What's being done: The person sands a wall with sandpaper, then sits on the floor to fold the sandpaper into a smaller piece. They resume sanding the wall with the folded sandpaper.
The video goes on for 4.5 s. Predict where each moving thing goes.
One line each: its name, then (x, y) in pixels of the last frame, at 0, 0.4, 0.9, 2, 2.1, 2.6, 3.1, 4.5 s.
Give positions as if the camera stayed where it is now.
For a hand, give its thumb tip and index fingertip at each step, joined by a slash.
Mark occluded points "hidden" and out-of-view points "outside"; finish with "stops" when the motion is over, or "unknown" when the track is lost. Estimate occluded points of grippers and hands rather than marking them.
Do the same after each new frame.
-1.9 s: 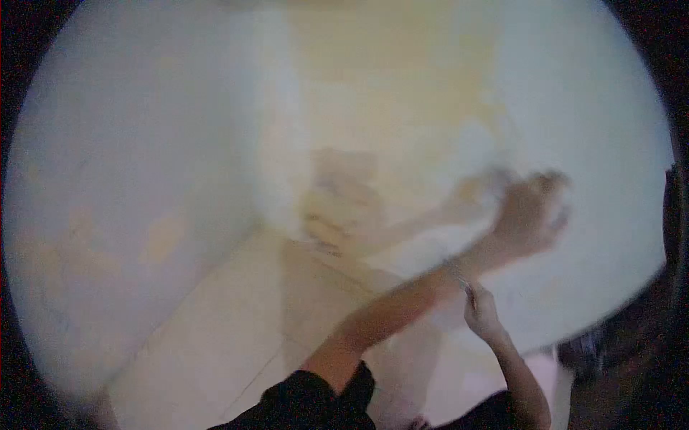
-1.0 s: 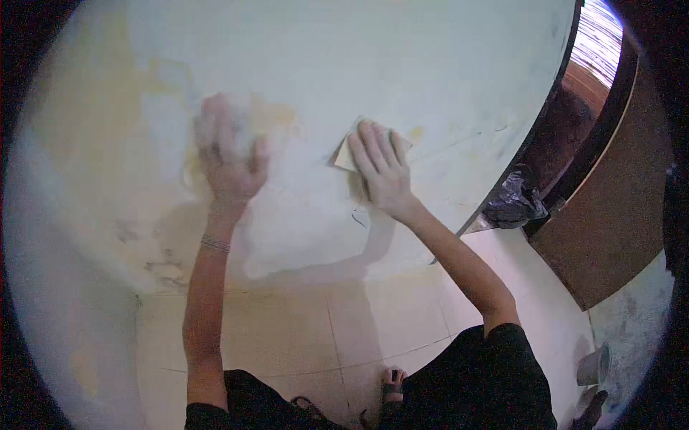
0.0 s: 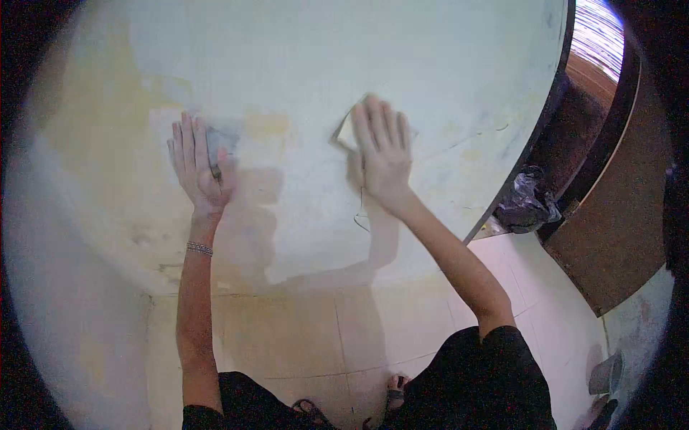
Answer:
folded pale sandpaper: (361, 127) (396, 91) (403, 84) (401, 106) (355, 149) (358, 139) (378, 121) (389, 86)
right hand: (354, 150)/(359, 106) (385, 110)/(401, 69) (385, 106)/(398, 63) (393, 123)/(400, 85) (366, 161)/(351, 128) (360, 156)/(352, 119) (355, 146)/(365, 107) (370, 105)/(386, 62)

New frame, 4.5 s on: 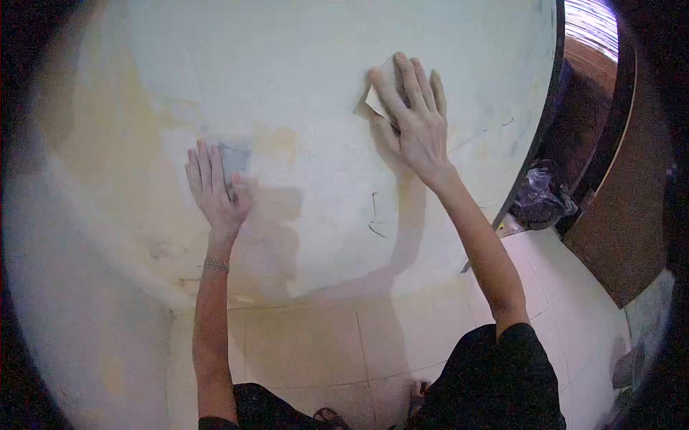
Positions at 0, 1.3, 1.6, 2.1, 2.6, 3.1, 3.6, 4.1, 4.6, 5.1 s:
folded pale sandpaper: (388, 92) (366, 113) (362, 119) (339, 135) (356, 120) (356, 122) (365, 136) (386, 133) (370, 151) (372, 146)
left hand: (234, 172)/(214, 144) (226, 167)/(208, 139) (220, 164)/(203, 137) (202, 155)/(186, 126) (199, 152)/(184, 121) unknown
right hand: (371, 113)/(381, 69) (353, 133)/(352, 129) (339, 132)/(344, 135) (315, 147)/(327, 148) (329, 133)/(344, 134) (338, 141)/(342, 135) (354, 154)/(354, 155) (371, 147)/(374, 146) (350, 166)/(357, 167) (364, 172)/(364, 164)

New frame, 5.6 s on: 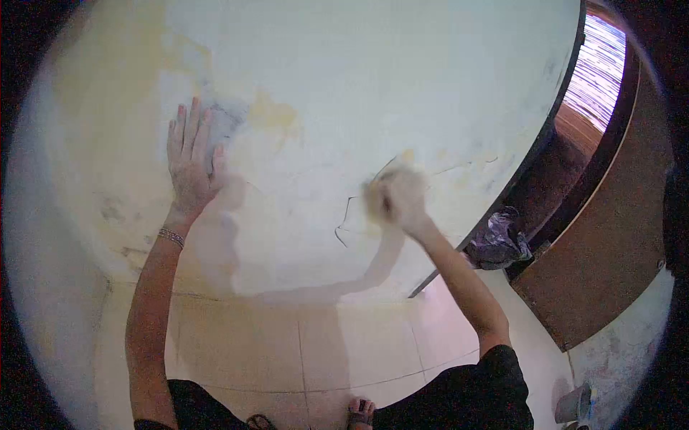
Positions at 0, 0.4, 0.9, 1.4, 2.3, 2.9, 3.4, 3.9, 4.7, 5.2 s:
folded pale sandpaper: (393, 172) (429, 142) (403, 136) (399, 120) (298, 246) (266, 193) (183, 121) (130, 143) (177, 166) (160, 159)
left hand: (216, 143)/(208, 108) (214, 137)/(207, 101) (211, 138)/(205, 103) (210, 141)/(204, 105) (210, 155)/(202, 119) (278, 191)/(268, 168) (164, 128)/(160, 117) (143, 147)/(119, 133) (184, 179)/(170, 150) (170, 161)/(149, 140)
right hand: (378, 192)/(382, 188) (410, 150)/(414, 154) (381, 147)/(385, 153) (374, 132)/(380, 138) (306, 259)/(293, 254) (266, 134)/(277, 144) (359, 107)/(368, 100) (385, 133)/(387, 118) (376, 146)/(379, 130) (370, 154)/(372, 125)

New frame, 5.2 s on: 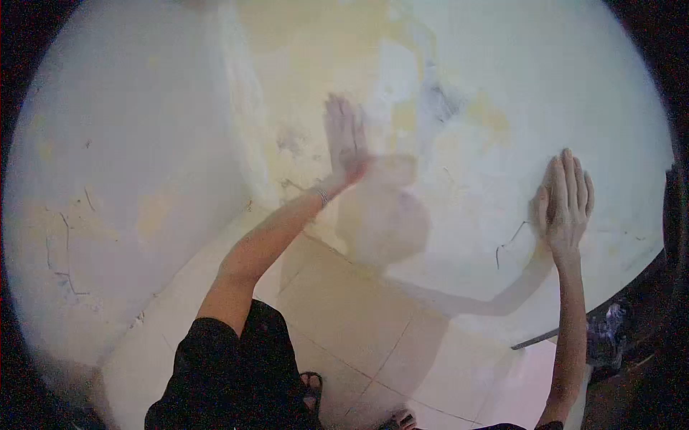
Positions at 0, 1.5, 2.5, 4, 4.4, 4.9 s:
folded pale sandpaper: (349, 118) (394, 125) (373, 108) (382, 81) (387, 132) (384, 138)
left hand: (359, 124)/(341, 98) (403, 142)/(397, 107) (374, 127)/(380, 94) (393, 95)/(382, 63) (387, 153)/(396, 119) (389, 154)/(391, 122)
right hand: (549, 188)/(558, 160) (539, 197)/(547, 168) (538, 202)/(546, 173) stops

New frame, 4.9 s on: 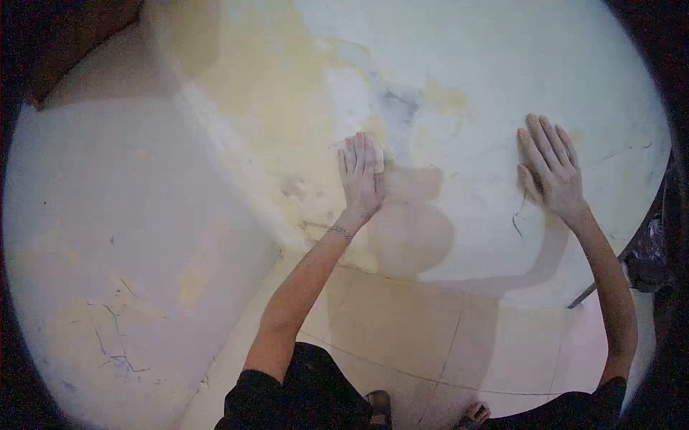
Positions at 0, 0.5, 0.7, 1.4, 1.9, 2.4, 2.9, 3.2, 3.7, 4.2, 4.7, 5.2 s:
folded pale sandpaper: (366, 155) (368, 145) (364, 131) (359, 128) (362, 149) (365, 152) (369, 159) (358, 135) (361, 134) (370, 144) (369, 159) (363, 140)
left hand: (376, 168)/(366, 138) (375, 163)/(365, 132) (369, 147)/(360, 115) (368, 141)/(355, 107) (376, 157)/(361, 126) (375, 159)/(365, 130) (384, 166)/(364, 136) (375, 145)/(352, 116) (374, 145)/(357, 114) (383, 155)/(365, 124) (383, 168)/(366, 137) (373, 160)/(356, 122)

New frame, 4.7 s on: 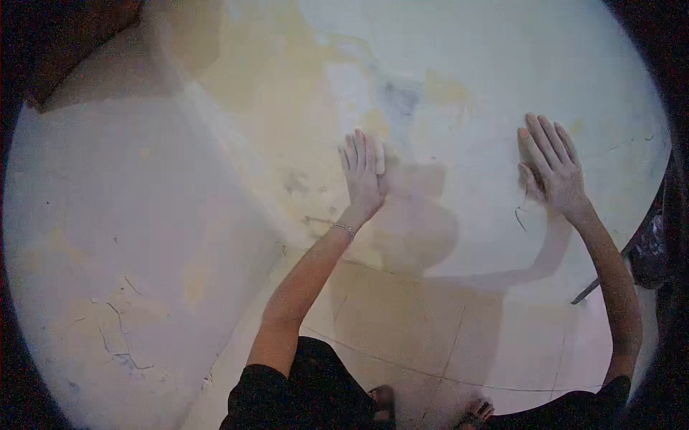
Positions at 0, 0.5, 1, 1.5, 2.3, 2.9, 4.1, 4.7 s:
folded pale sandpaper: (370, 154) (363, 135) (347, 107) (358, 121) (361, 119) (343, 103) (429, 276) (469, 265)
left hand: (384, 162)/(366, 131) (374, 154)/(356, 117) (365, 122)/(339, 89) (369, 135)/(350, 99) (376, 131)/(353, 99) (351, 123)/(343, 85) (425, 284)/(429, 280) (465, 265)/(472, 264)
right hand: (532, 162)/(527, 128) (532, 162)/(525, 128) (528, 163)/(526, 128) (528, 166)/(526, 130) (530, 165)/(525, 132) (530, 166)/(525, 133) (509, 237)/(500, 206) (495, 271)/(479, 251)

